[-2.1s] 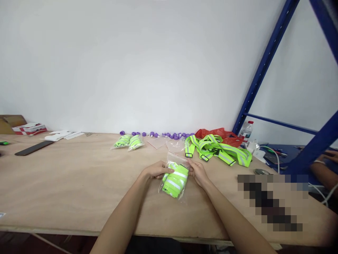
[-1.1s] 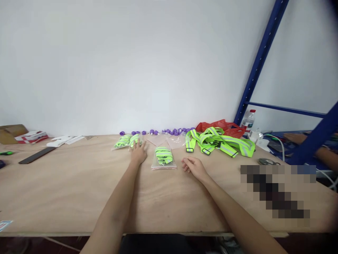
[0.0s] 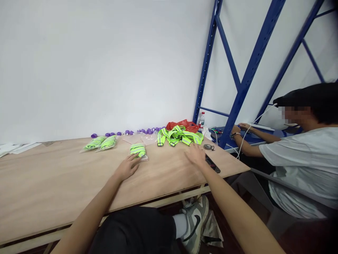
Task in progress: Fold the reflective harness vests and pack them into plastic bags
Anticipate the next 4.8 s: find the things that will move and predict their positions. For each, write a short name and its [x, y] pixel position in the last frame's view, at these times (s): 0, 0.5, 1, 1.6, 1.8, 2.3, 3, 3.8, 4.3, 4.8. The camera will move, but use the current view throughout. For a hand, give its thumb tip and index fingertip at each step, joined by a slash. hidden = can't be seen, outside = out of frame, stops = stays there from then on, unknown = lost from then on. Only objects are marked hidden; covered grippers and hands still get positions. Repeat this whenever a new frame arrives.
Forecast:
plastic bag with folded reflective vest: [138, 150] [138, 150] [138, 150] [136, 153] [133, 151] [116, 147] [109, 140] [128, 144] [124, 141] [124, 141]
empty clear zip bag: [133, 140] [133, 140] [133, 140] [133, 140] [133, 140] [133, 140] [129, 147] [142, 167] [144, 171] [143, 171]
left hand: [138, 164]/[142, 158] [132, 162]/[136, 158] [132, 161]/[135, 161] [133, 162]/[141, 155] [129, 160]/[137, 153] [114, 151]/[116, 146] [109, 148]/[111, 143] [129, 153]/[130, 145] [129, 152]/[128, 156] [131, 148]/[130, 152]
right hand: [185, 151]/[188, 146] [196, 157]/[205, 148] [195, 156]/[204, 149] [196, 156]/[203, 150] [195, 155]/[199, 148] [142, 152]/[141, 148] [136, 158]/[133, 157] [154, 178]/[153, 183] [156, 180]/[154, 183] [153, 185]/[151, 181]

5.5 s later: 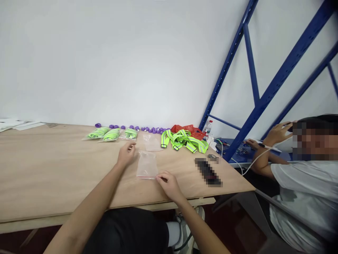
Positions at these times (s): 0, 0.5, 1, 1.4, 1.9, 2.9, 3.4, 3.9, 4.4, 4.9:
empty clear zip bag: [147, 165] [145, 169] [141, 169] [139, 164] [152, 170] [147, 165] [147, 146] [145, 138] stops
left hand: [134, 146]/[137, 145] [146, 186]/[146, 190] [150, 177]/[149, 180] [152, 173]/[151, 177] [146, 170]/[147, 164] [136, 160]/[131, 159] [147, 152]/[143, 156] [144, 147]/[142, 146] [149, 154]/[150, 153] [148, 153]/[150, 153]
right hand: [157, 177]/[154, 181] [158, 177]/[156, 179] [159, 176]/[162, 170] [155, 182]/[149, 181] [155, 180]/[150, 170] [152, 183]/[151, 166] [155, 182]/[149, 175] [155, 180]/[151, 174] [168, 160]/[165, 155] [179, 145]/[178, 140]

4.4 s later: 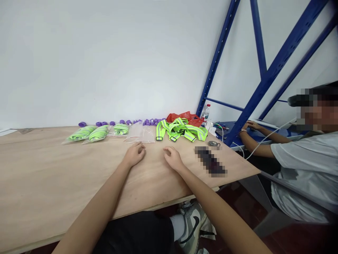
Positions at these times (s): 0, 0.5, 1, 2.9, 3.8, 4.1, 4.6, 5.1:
neon green reflective harness vest: [173, 129] [173, 129] [174, 129] [59, 148] [97, 170] [98, 175] [113, 169] [111, 169]
neon green reflective harness vest: [192, 132] [192, 132] [192, 132] [165, 174] [175, 159] [166, 150] [169, 145] [175, 145]
left hand: [144, 150]/[145, 149] [142, 149]/[145, 149] [142, 147]/[145, 148] [36, 94]/[45, 93] [82, 182]/[86, 176] [92, 187]/[98, 181] [104, 188]/[111, 176] [104, 188]/[111, 177]
right hand: [166, 154]/[162, 149] [177, 135]/[175, 130] [179, 128]/[182, 127] [161, 141]/[162, 130] [155, 171]/[158, 164] [163, 119]/[171, 119] [163, 134]/[165, 129] [164, 146]/[164, 132]

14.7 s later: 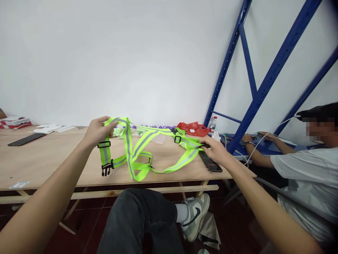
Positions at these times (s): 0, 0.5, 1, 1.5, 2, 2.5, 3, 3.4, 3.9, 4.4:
neon green reflective harness vest: [145, 145] [145, 153] [148, 160] [143, 154] [147, 143] [155, 144] [150, 149] [150, 152] [167, 157] [166, 160]
left hand: [120, 123]/[115, 126] [126, 129]/[122, 128] [142, 144]/[138, 144] [132, 131]/[129, 132] [123, 121]/[118, 124] [129, 86]/[129, 95] [149, 84]/[146, 96] [121, 94]/[115, 105] [120, 142]/[115, 149] [170, 133]/[168, 141]
right hand: [202, 147]/[197, 145] [193, 163]/[187, 162] [183, 162]/[180, 159] [185, 164]/[182, 156] [199, 150]/[200, 146] [191, 145]/[190, 142] [160, 164]/[160, 163] [184, 144]/[181, 146] [216, 105]/[208, 117] [172, 121]/[172, 133]

